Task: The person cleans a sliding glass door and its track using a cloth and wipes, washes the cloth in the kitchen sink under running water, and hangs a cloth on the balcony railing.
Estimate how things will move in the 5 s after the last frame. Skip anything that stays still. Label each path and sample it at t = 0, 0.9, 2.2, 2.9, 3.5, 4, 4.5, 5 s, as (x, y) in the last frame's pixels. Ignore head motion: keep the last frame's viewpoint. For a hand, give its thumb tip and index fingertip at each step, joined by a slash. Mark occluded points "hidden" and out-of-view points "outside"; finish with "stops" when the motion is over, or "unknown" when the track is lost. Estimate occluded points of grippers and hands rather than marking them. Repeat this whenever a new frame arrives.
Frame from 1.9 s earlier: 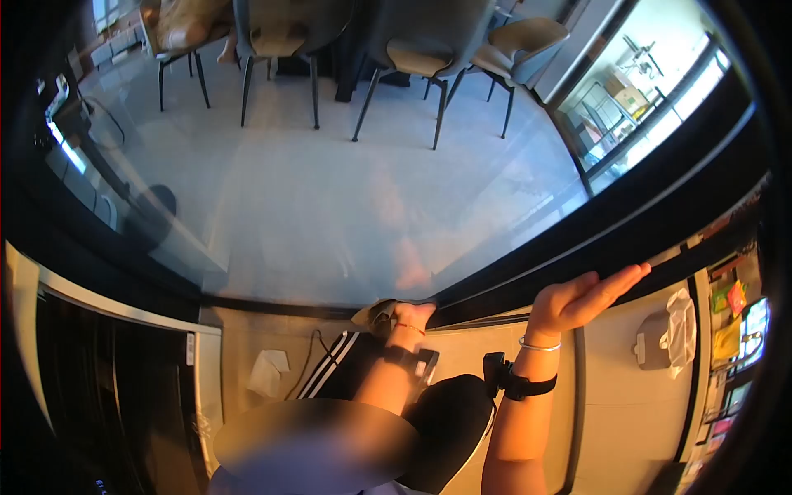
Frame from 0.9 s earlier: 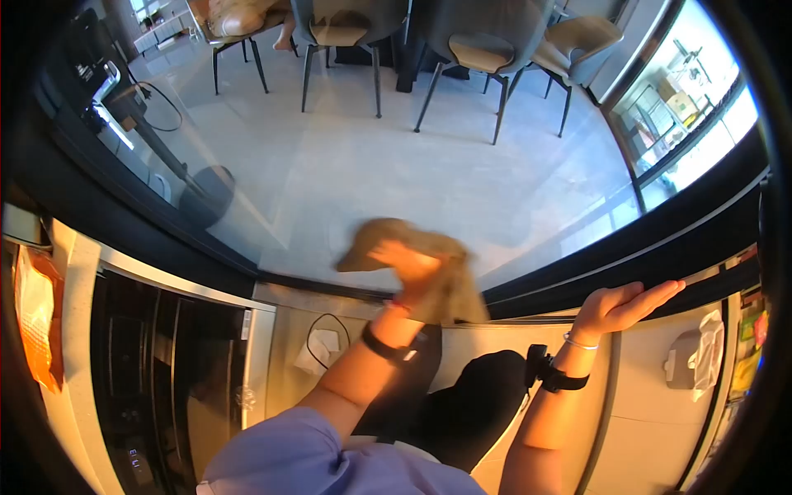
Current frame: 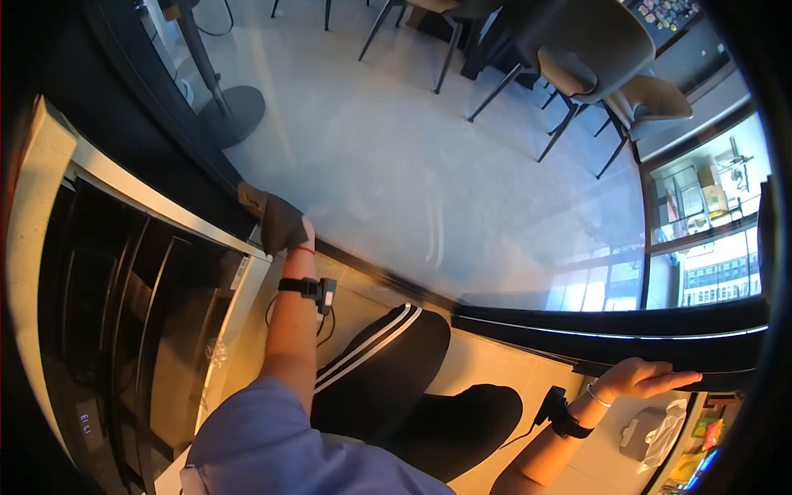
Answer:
brown cleaning cloth: (275, 218) (380, 287) (397, 268) (307, 346) (352, 378) (395, 138) (439, 268) (522, 297)
white wipe: (305, 317) (305, 317) (305, 317) (308, 309) (410, 339) (548, 379) (498, 374) (484, 373)
left hand: (289, 200)/(299, 197) (388, 258)/(397, 250) (422, 246)/(439, 233) (307, 330)/(302, 316) (375, 370)/(367, 352) (414, 181)/(361, 65) (442, 271)/(461, 254) (530, 316)/(549, 313)
right hand: (669, 369)/(695, 375) (672, 367)/(697, 372) (666, 363)/(694, 368) (669, 361)/(694, 370) (460, 387)/(511, 345) (546, 387)/(555, 380) (507, 374)/(509, 366) (498, 365)/(493, 369)

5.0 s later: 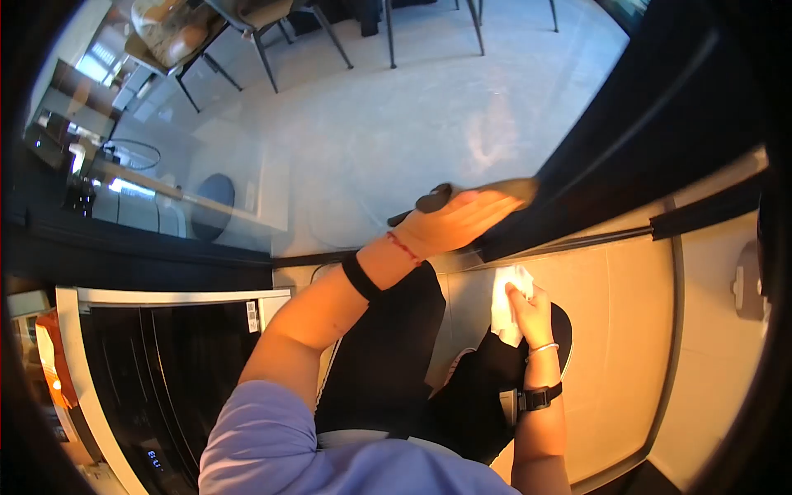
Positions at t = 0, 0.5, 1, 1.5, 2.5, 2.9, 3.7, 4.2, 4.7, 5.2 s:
brown cleaning cloth: (458, 198) (467, 66) (430, 107) (483, 133) (457, 230) (463, 229) (462, 244) (469, 245) (305, 258) (263, 269)
white wipe: (510, 301) (507, 310) (518, 317) (527, 320) (521, 335) (516, 349) (506, 362) (501, 355) (522, 332) (527, 323)
left hand: (487, 213)/(508, 196) (542, 115)/(570, 78) (522, 118)/(548, 60) (524, 174)/(557, 135) (462, 232)/(471, 230) (459, 238)/(466, 234) (453, 256)/(452, 255) (466, 262)/(461, 262) (324, 260)/(328, 255) (236, 264)/(220, 265)
right hand: (512, 286)/(511, 293) (515, 300)/(512, 301) (525, 306)/(521, 309) (537, 306)/(532, 312) (535, 325)/(528, 329) (534, 341)/(528, 346) (526, 347)/(523, 354) (517, 334)/(515, 342) (519, 312)/(520, 324) (520, 305)/(516, 311)

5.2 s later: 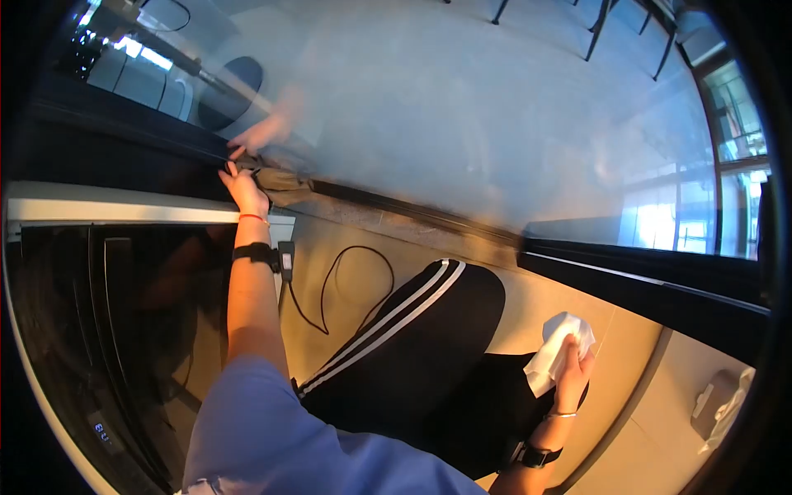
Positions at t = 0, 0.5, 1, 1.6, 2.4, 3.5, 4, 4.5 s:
brown cleaning cloth: (280, 184) (308, 185) (355, 205) (375, 212) (470, 262) (457, 246) (454, 250) (417, 248)
left hand: (249, 169)/(225, 165) (280, 171)/(285, 164) (331, 187)/(333, 181) (355, 200)/(361, 197) (449, 264)/(489, 250) (443, 245)/(452, 237) (455, 235)/(455, 231) (417, 228)/(420, 225)

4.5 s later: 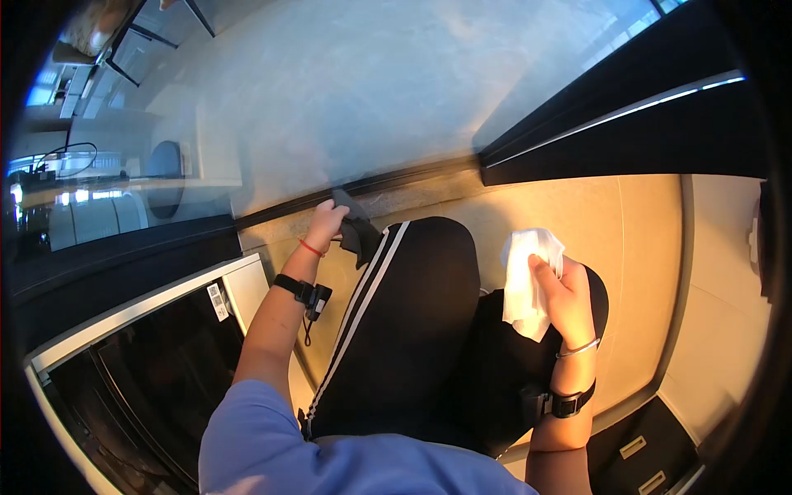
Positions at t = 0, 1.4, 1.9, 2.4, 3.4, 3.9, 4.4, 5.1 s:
brown cleaning cloth: (355, 229) (263, 375) hidden hidden hidden hidden hidden hidden
white wipe: (530, 280) (522, 335) hidden hidden hidden hidden hidden hidden
left hand: (349, 209)/(353, 204) (271, 349)/(278, 338) unknown
right hand: (536, 260)/(533, 276) (546, 333)/(526, 331) unknown

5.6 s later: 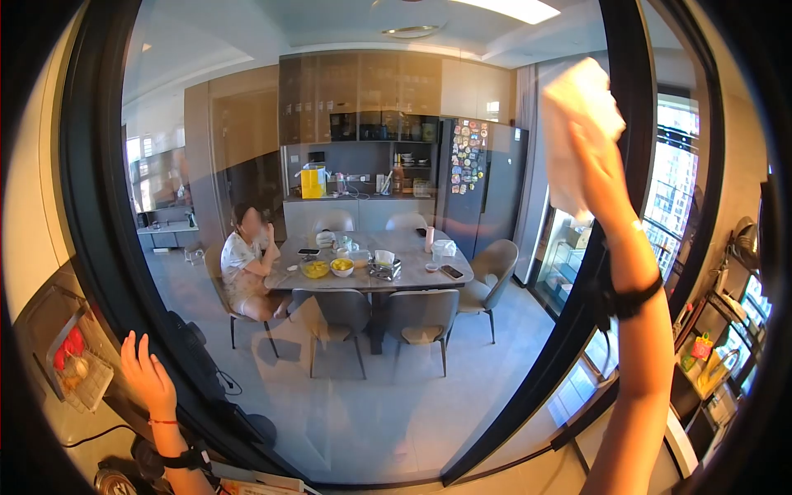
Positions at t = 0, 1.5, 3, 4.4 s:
white wipe: (579, 130) (397, 38) outside (411, 92)
left hand: (145, 358)/(139, 339) (162, 358)/(154, 333) (179, 363)/(169, 342) (173, 349)/(167, 336)
right hand: (590, 131)/(585, 112) (360, 26)/(377, 7) outside (351, 78)/(369, 67)

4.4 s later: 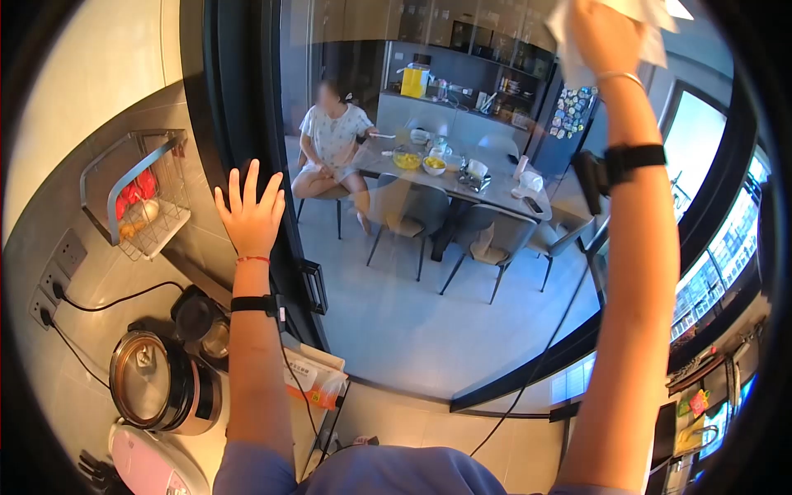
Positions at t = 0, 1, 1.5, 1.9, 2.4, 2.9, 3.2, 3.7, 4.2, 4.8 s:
white wipe: (606, 31) (663, 82) (701, 117) (697, 173) (700, 162) (625, 66) (559, 25) (328, 29) (408, 53) (497, 144)
right hand: outside (623, 63)/(633, 56) (671, 89)/(679, 84) (678, 144)/(686, 144) (687, 130)/(688, 139) (597, 43)/(616, 36) (502, 9)/outside (282, 48)/(297, 24) (370, 75)/(392, 64) (474, 139)/(492, 105)

